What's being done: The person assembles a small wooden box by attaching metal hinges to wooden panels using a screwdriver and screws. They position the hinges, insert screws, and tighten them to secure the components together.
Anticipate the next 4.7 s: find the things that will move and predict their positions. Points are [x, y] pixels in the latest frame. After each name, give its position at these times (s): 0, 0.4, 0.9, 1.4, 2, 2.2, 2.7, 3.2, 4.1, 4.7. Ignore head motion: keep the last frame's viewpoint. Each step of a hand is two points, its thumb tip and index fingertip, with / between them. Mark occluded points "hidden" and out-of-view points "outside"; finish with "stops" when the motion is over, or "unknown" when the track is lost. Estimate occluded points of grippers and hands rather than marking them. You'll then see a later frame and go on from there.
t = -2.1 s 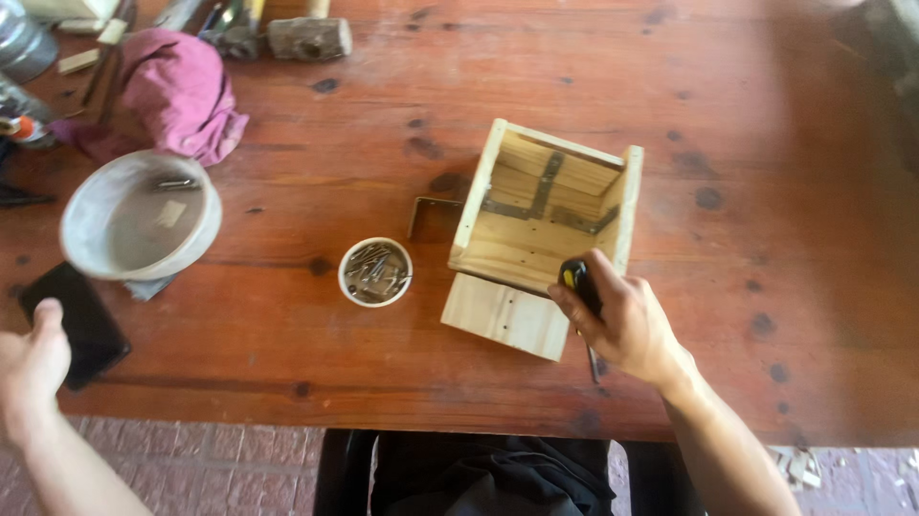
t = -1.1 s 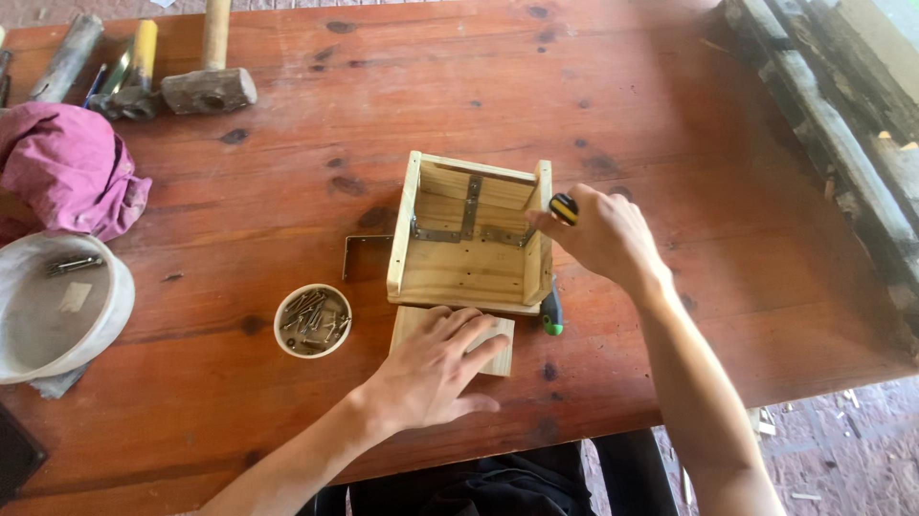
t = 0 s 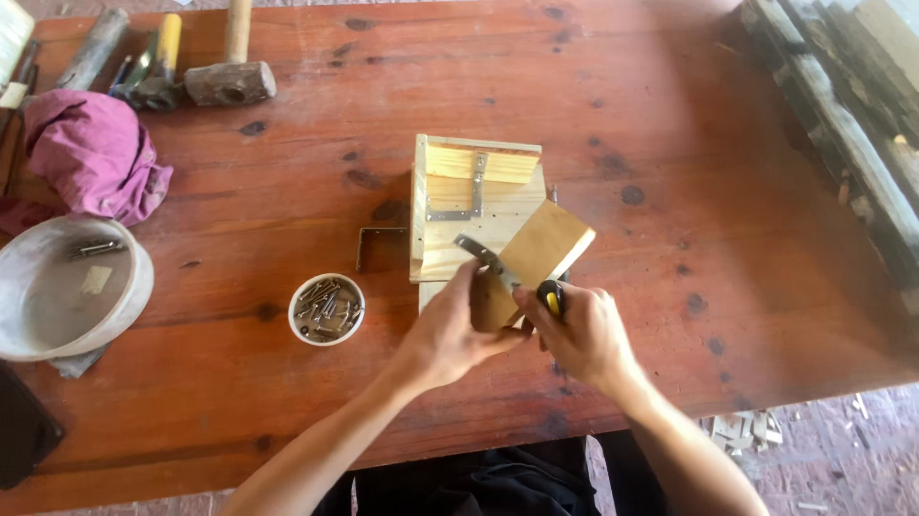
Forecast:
black and yellow screwdriver: [550, 302] [620, 275] [519, 242] [512, 243] hidden hidden hidden hidden [500, 241] [495, 257]
small wooden panel with metal bracket: [528, 264] [501, 302] [491, 295] [491, 296] [480, 308] [476, 314] [481, 306] [478, 313] [493, 307] [491, 310]
left hand: [538, 349]/[488, 262] [478, 350]/[478, 277] [467, 352]/[473, 259] [485, 277]/[495, 236] [493, 278]/[488, 285] [485, 279]/[476, 285] [499, 273]/[496, 276] [492, 277]/[484, 270] [496, 271]/[492, 270] [517, 369]/[478, 321]
right hand: [517, 297]/[534, 332] [623, 254]/[590, 268] [492, 242]/[512, 234] [482, 250]/[502, 240] [488, 240]/[507, 257] [475, 249]/[495, 263] [485, 255]/[514, 259] [475, 227]/[505, 244] [467, 242]/[514, 243] [490, 218]/[510, 236]

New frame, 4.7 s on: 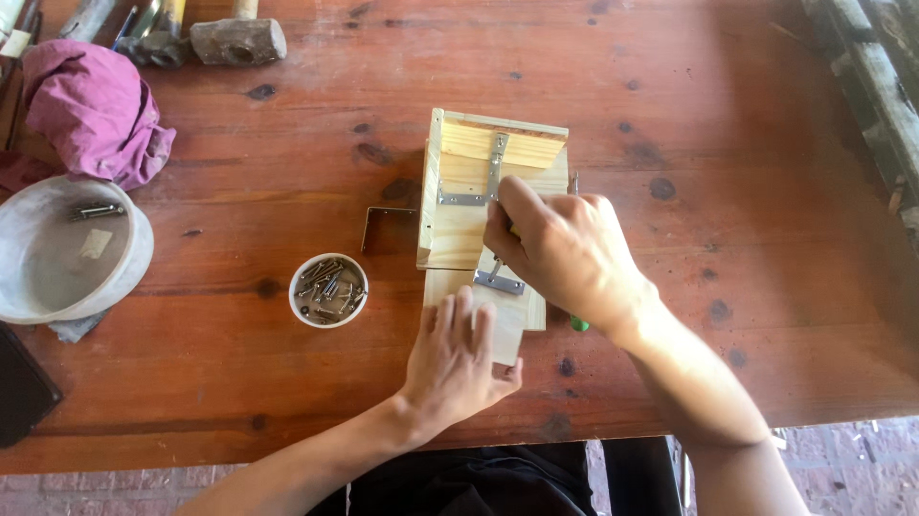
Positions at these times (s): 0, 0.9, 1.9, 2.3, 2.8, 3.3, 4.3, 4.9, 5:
black and yellow screwdriver: [507, 247] [506, 253] [527, 226] [508, 232] [504, 237] [498, 248] [507, 231] [486, 225] [490, 222]
left hand: [521, 362]/[484, 310] [408, 335]/[442, 312] [481, 334]/[483, 240] [487, 285]/[502, 232] [496, 266]/[492, 273] [498, 264]/[484, 276] [513, 251]/[500, 254] [504, 251]/[486, 244] [504, 252]/[490, 238]
right hand: [504, 203]/[525, 224] [475, 255]/[481, 245] [510, 231]/[527, 205] [491, 240]/[508, 213] [479, 233]/[514, 232] [480, 231]/[517, 248] [484, 237]/[487, 218] [464, 218]/[508, 207] [468, 223]/[508, 215]

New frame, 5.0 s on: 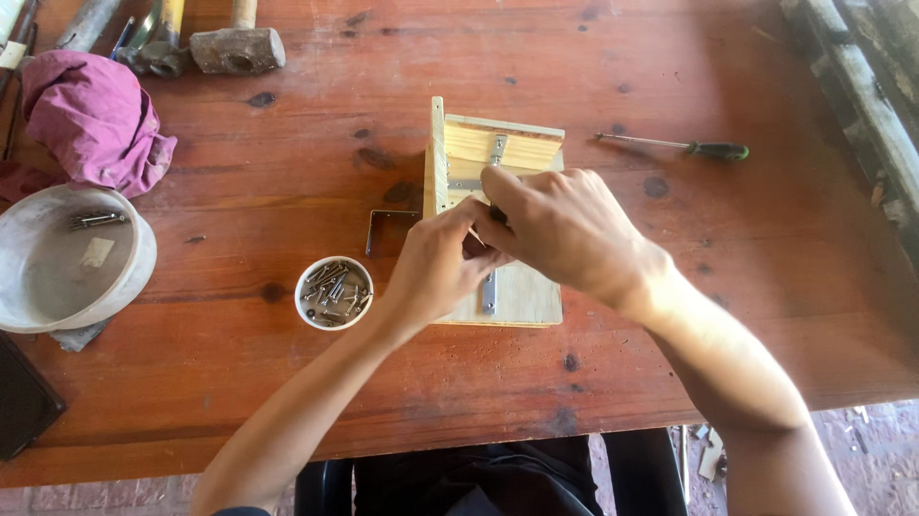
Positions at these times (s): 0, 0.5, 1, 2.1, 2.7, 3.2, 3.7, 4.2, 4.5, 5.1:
black and yellow screwdriver: [495, 219] [517, 228] [500, 229] hidden hidden [497, 228] [502, 229] [507, 231] [510, 232] hidden
left hand: [509, 248]/[495, 235] [519, 251]/[512, 244] [520, 239]/[509, 226] [504, 261]/[503, 247] [513, 254]/[504, 238] [502, 268]/[478, 244] [516, 259]/[515, 242] [510, 252]/[507, 249] [505, 257]/[514, 225] [519, 257]/[508, 242]
right hand: [475, 221]/[513, 211] [500, 240]/[521, 232] [497, 212]/[536, 211] [481, 245]/[514, 241] [487, 230]/[524, 228] [479, 261]/[515, 200] [488, 230]/[515, 227] [476, 226]/[533, 222] [502, 240]/[516, 229] [486, 237]/[531, 230]

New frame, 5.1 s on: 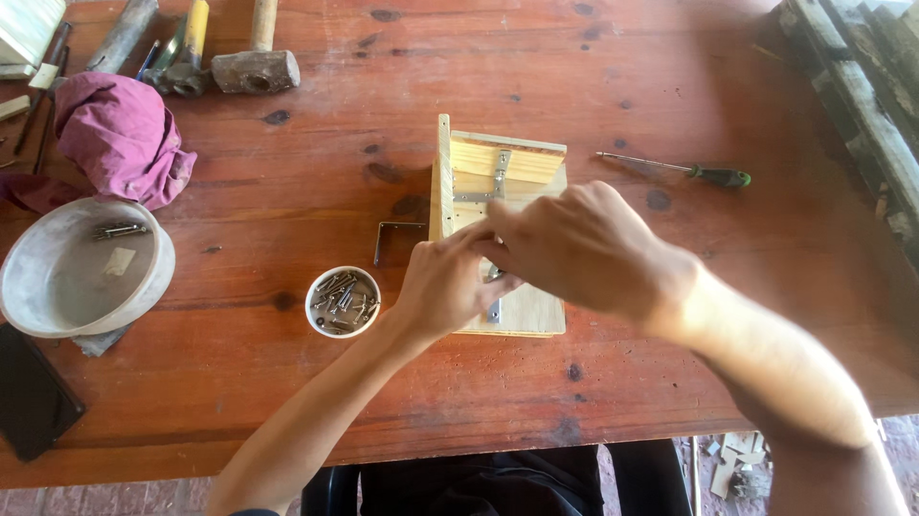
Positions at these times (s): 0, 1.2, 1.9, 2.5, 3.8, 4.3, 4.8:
black and yellow screwdriver: hidden [504, 239] [499, 240] [509, 247] [504, 262] [563, 268] [563, 265]
left hand: [520, 268]/[509, 254] [518, 273]/[494, 254] [518, 270]/[503, 236] [521, 272]/[500, 244] [519, 283]/[507, 262] [478, 279]/[497, 280] [447, 292]/[452, 282]
right hand: [487, 249]/[530, 242] [499, 260]/[491, 218] [501, 282]/[495, 219] [487, 278]/[502, 223] [506, 284]/[514, 247] [568, 268]/[581, 253] [576, 264]/[580, 250]

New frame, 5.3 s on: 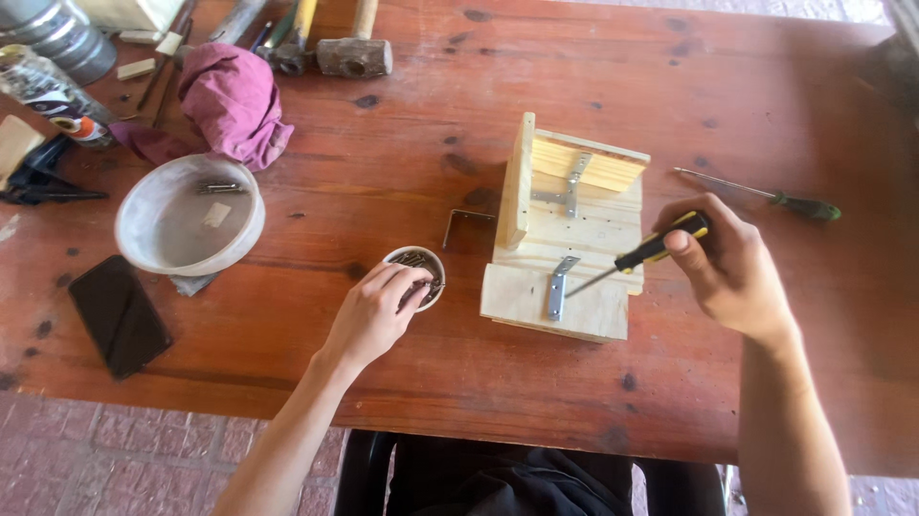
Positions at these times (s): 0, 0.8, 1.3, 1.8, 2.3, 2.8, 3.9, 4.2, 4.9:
black and yellow screwdriver: [640, 254] [608, 268] [572, 261] [588, 266] [578, 267] [589, 276] hidden hidden hidden
small wooden panel with metal bracket: [554, 300] [553, 307] [544, 309] [552, 308] [549, 305] [542, 303] [539, 306] [543, 311] [525, 311]
left hand: [425, 291]/[426, 282] [587, 294]/[597, 284] [562, 286]/[549, 291] [576, 289]/[571, 290] [583, 292]/[583, 281] [572, 303]/[567, 305] [567, 297]/[557, 290] [567, 305]/[565, 306] [536, 301]/[530, 298]
right hand: [665, 239]/[657, 231] [578, 273]/[604, 266] [562, 254]/[582, 261] [576, 260]/[598, 266] [579, 250]/[606, 270] [552, 268]/[596, 271] [558, 259]/[578, 270] [570, 256]/[576, 262] [516, 266]/[548, 275]

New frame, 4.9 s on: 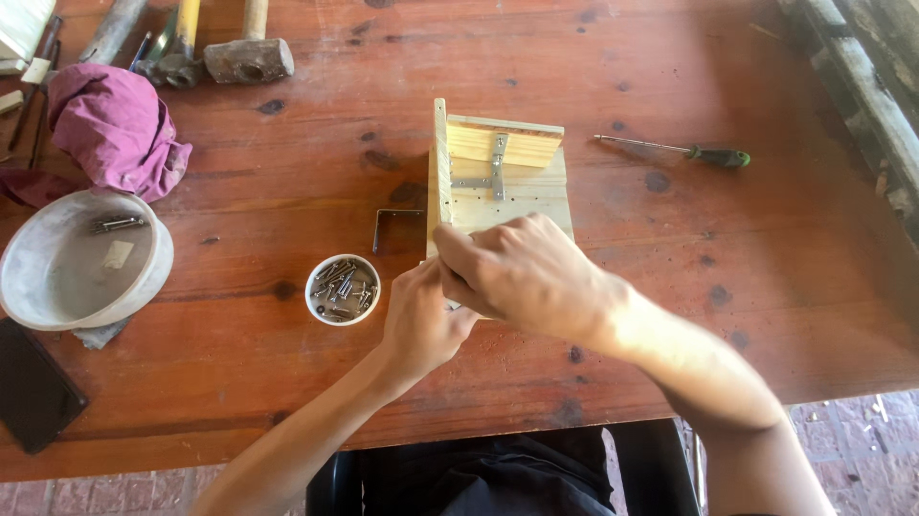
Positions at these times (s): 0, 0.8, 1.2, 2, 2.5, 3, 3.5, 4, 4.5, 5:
small wooden panel with metal bracket: [471, 301] [470, 297] [494, 298] [475, 296] [490, 295] [487, 296] stops
left hand: [474, 291]/[467, 290] [475, 289]/[471, 310] [487, 282]/[475, 295] [496, 300]/[475, 302] [497, 289]/[499, 278] [498, 298]/[497, 291] [478, 299]/[499, 269] [498, 294]/[507, 286] [506, 304]/[487, 275] [498, 291]/[497, 269]
right hand: [436, 262]/[472, 266] [450, 275]/[493, 267] [468, 280]/[485, 281] [467, 271]/[488, 267] [473, 295]/[455, 252] [481, 274]/[494, 266] [480, 274]/[503, 260] [504, 271]/[466, 265] [484, 268]/[508, 264] [480, 280]/[473, 242]

